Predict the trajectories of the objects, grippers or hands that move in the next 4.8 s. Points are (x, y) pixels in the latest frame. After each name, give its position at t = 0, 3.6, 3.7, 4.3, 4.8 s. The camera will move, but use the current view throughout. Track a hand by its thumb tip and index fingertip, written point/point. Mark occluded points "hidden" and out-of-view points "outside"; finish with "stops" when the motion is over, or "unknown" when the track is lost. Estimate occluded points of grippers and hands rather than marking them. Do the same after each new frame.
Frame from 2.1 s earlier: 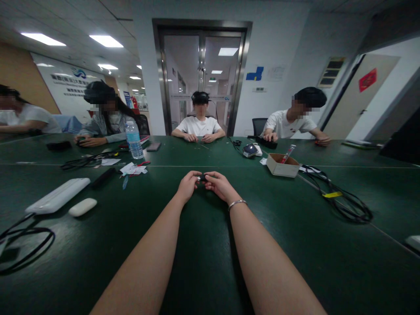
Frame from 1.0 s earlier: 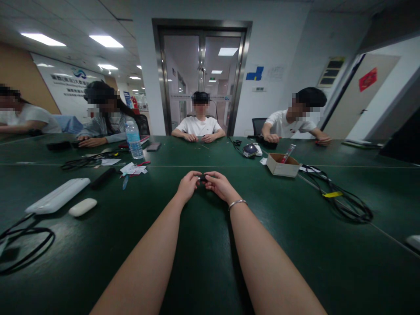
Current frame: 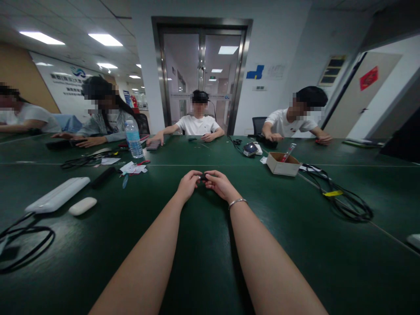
left hand: (198, 176)/(202, 175) (178, 211)/(175, 190) (192, 194)/(189, 178) (200, 179)/(199, 178) (198, 175)/(196, 178)
right hand: (204, 176)/(206, 174) (201, 185)/(201, 180) (200, 184)/(201, 180) (202, 184)/(201, 180) (205, 180)/(205, 175)

